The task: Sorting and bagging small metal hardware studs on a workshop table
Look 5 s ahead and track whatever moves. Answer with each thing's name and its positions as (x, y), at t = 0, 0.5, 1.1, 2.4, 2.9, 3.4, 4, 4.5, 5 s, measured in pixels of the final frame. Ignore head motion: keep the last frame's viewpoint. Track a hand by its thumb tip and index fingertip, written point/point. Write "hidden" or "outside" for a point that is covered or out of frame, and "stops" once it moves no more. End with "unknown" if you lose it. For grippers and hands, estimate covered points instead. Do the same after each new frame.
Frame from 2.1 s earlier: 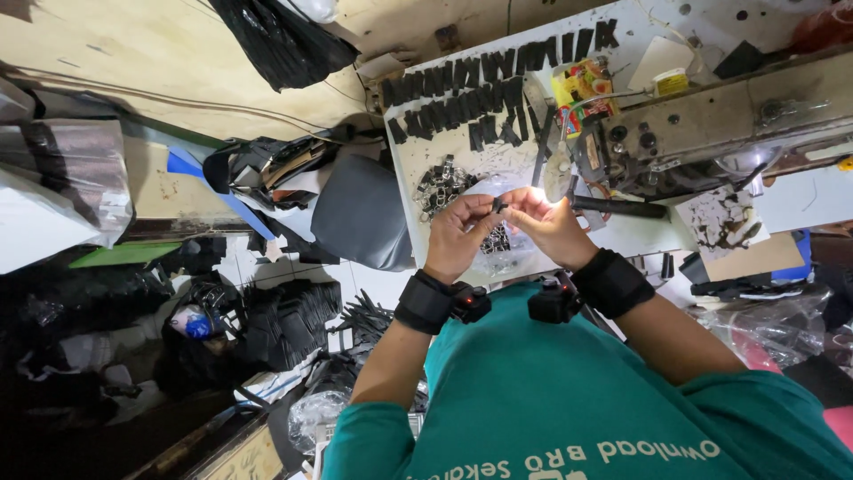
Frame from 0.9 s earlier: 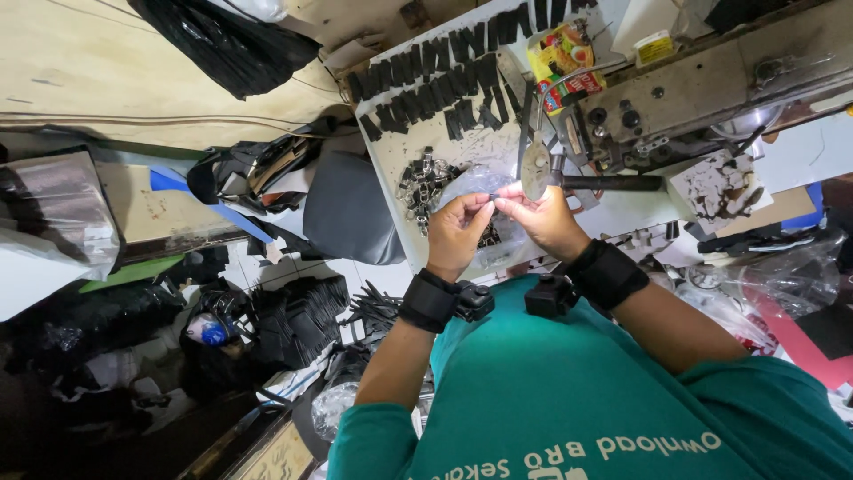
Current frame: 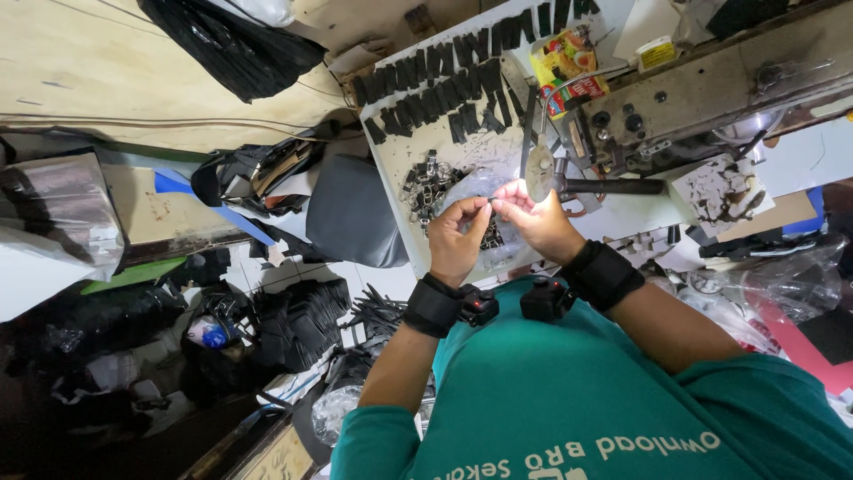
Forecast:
small metal buckle with black tab: (490, 200) (484, 199) (483, 204) (469, 204) (437, 148) hidden hidden hidden hidden
left hand: (487, 208)/(485, 201) (477, 204)/(478, 194) (475, 202)/(475, 201) (464, 200)/(464, 205) (445, 160)/(438, 163) (465, 185)/(462, 178) (483, 225)/(481, 229) (476, 224)/(477, 227) (471, 210)/(465, 210)
right hand: (492, 204)/(494, 196) (484, 209)/(485, 193) (489, 208)/(488, 200) (480, 210)/(474, 201) (491, 204)/(492, 189) (485, 204)/(497, 189) (489, 215)/(500, 203) stops

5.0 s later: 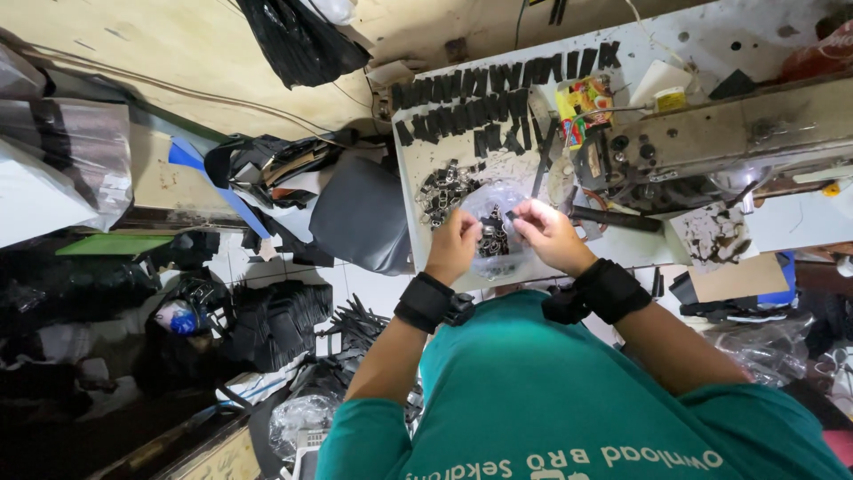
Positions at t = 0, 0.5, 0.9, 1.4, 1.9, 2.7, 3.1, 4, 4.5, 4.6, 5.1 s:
small metal buckle with black tab: (480, 223) (489, 222) (495, 224) (500, 222) (500, 222) (493, 215) (503, 211) (502, 204) stops
left hand: (482, 225)/(475, 225) (483, 217)/(484, 212) (490, 217)/(494, 213) (493, 222)/(498, 218) (497, 223)/(496, 222) (488, 215)/(480, 206) (505, 216)/(498, 206) (503, 207)/(499, 202) stops
right hand: (513, 221)/(512, 217) (508, 225)/(505, 219) (507, 227)/(505, 220) (508, 226)/(507, 222) (497, 232)/(499, 218) (508, 234)/(499, 218) (506, 220)/(506, 220) (508, 210)/(504, 205) stops

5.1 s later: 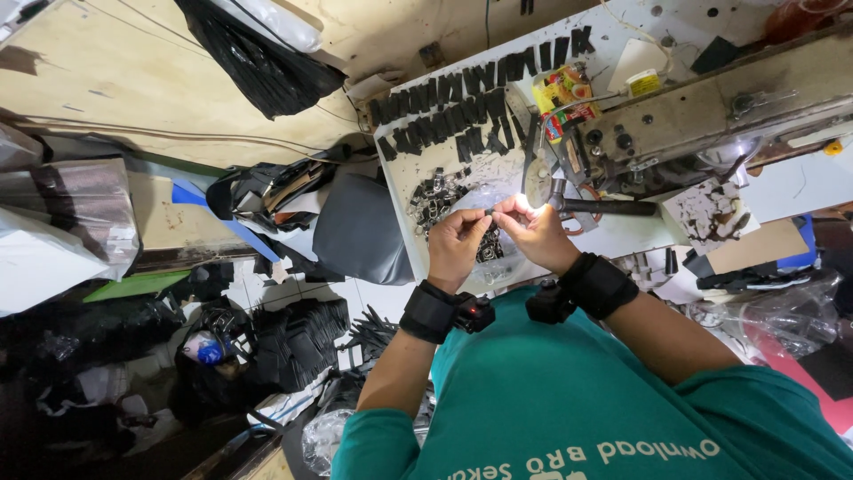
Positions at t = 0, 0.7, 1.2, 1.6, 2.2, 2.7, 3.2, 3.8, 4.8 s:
small metal buckle with black tab: (489, 211) (487, 218) (483, 232) (479, 231) (472, 235) (444, 205) (448, 177) (451, 158) hidden
left hand: (488, 216)/(486, 212) (484, 215)/(481, 217) (478, 232)/(476, 231) (473, 227)/(472, 231) (466, 228)/(463, 235) (446, 205)/(443, 209) (449, 175)/(445, 179) (452, 166)/(448, 151) (486, 241)/(481, 238)
right hand: (495, 215)/(492, 212) (484, 231)/(483, 221) (485, 242)/(485, 238) (486, 241)/(484, 234) (479, 244)/(476, 237) (502, 232)/(500, 223) (500, 228)/(500, 213) (503, 204)/(509, 199) (523, 213)/(516, 201)

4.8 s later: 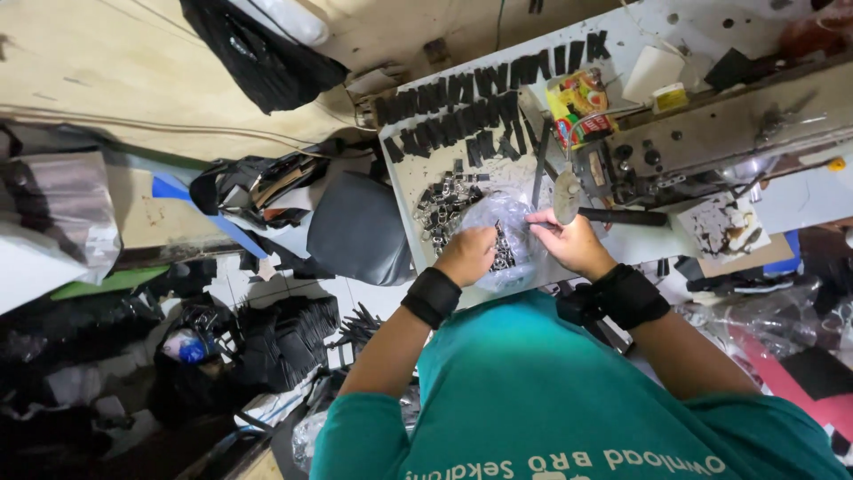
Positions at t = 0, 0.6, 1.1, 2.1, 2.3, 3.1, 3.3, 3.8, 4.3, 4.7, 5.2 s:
left hand: (493, 252)/(487, 249) (485, 240)/(486, 228) (487, 239)/(487, 230) (490, 243)/(484, 230) (490, 244)/(488, 240) (490, 244)/(488, 241) (481, 241)/(475, 237) (485, 239)/(479, 235) (484, 244)/(487, 237) (501, 255)/(495, 240) (503, 251)/(496, 237)
right hand: (534, 227)/(527, 215) (508, 232)/(508, 227) (505, 236)/(505, 231) (505, 237)/(500, 235) (502, 240)/(491, 237) (494, 254)/(491, 240) (493, 261)/(490, 242) (494, 262)/(483, 255) (493, 255)/(487, 251) (500, 250)/(497, 232) (501, 248)/(498, 242)

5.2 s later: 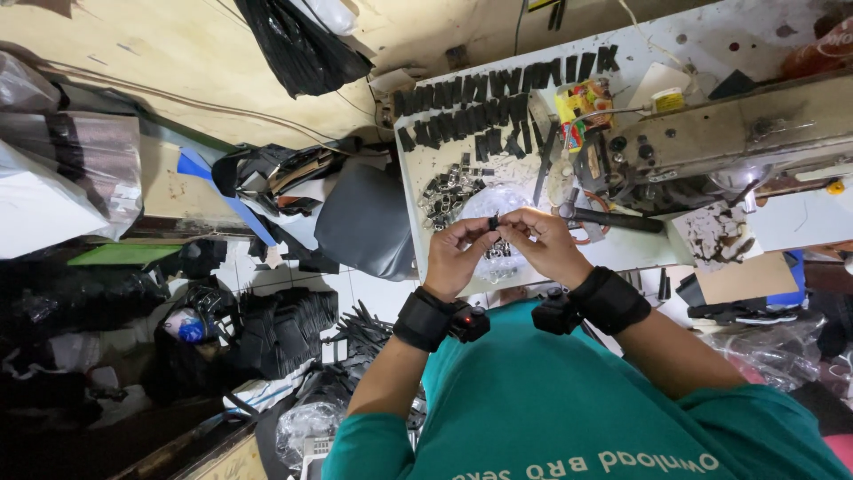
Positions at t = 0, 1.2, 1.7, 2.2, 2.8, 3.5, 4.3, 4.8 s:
small metal buckle with black tab: (493, 223) (486, 219) (487, 217) (486, 217) (482, 214) (485, 227) (483, 227) (475, 230)
left hand: (500, 234)/(494, 221) (488, 227)/(486, 217) (485, 226)/(486, 216) (485, 223)/(485, 216) (479, 218)/(478, 214) (482, 226)/(478, 228) (479, 224)/(476, 229) (471, 225)/(471, 230)

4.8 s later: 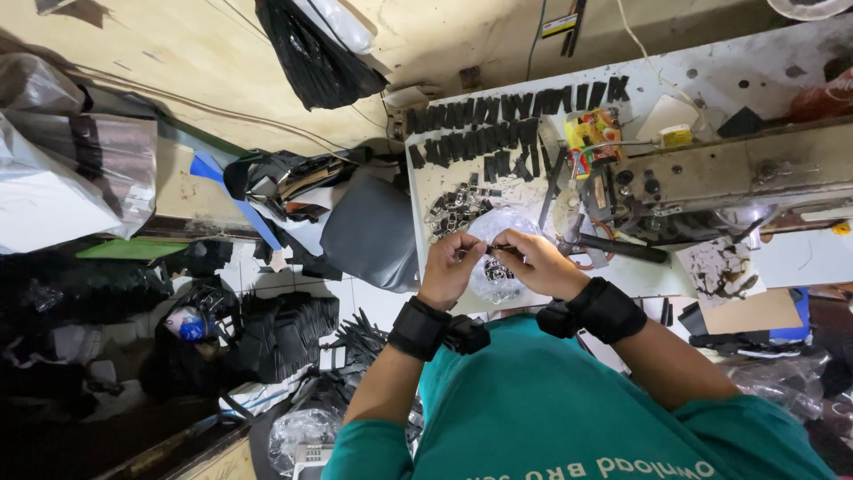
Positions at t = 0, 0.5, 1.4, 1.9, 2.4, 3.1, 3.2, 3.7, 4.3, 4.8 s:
clear plastic bag of metal buckles: (503, 256) (503, 256) (503, 256) (503, 256) (519, 259) (517, 256) (517, 254) (518, 247) (526, 244) (528, 234)
small metal buckle with black tab: (488, 248) (487, 246) (468, 196) (469, 200) (487, 202) hidden hidden hidden hidden hidden
left hand: (484, 243)/(483, 248) (483, 242)/(481, 245) (470, 202)/(461, 203) (468, 204)/(462, 200) (487, 207)/(484, 204) (489, 248)/(490, 231) (488, 247)/(491, 229) (497, 242)/(489, 209) (511, 234)/(507, 200) (504, 180)/(502, 173)
right hand: (496, 254)/(495, 250) (494, 252)/(493, 248) (520, 241)/(521, 236) (532, 264)/(533, 259) (556, 267)/(544, 251) (529, 278)/(521, 253) (530, 280)/(519, 253) (541, 251)/(542, 236) (555, 243)/(557, 224) (537, 212)/(547, 192)

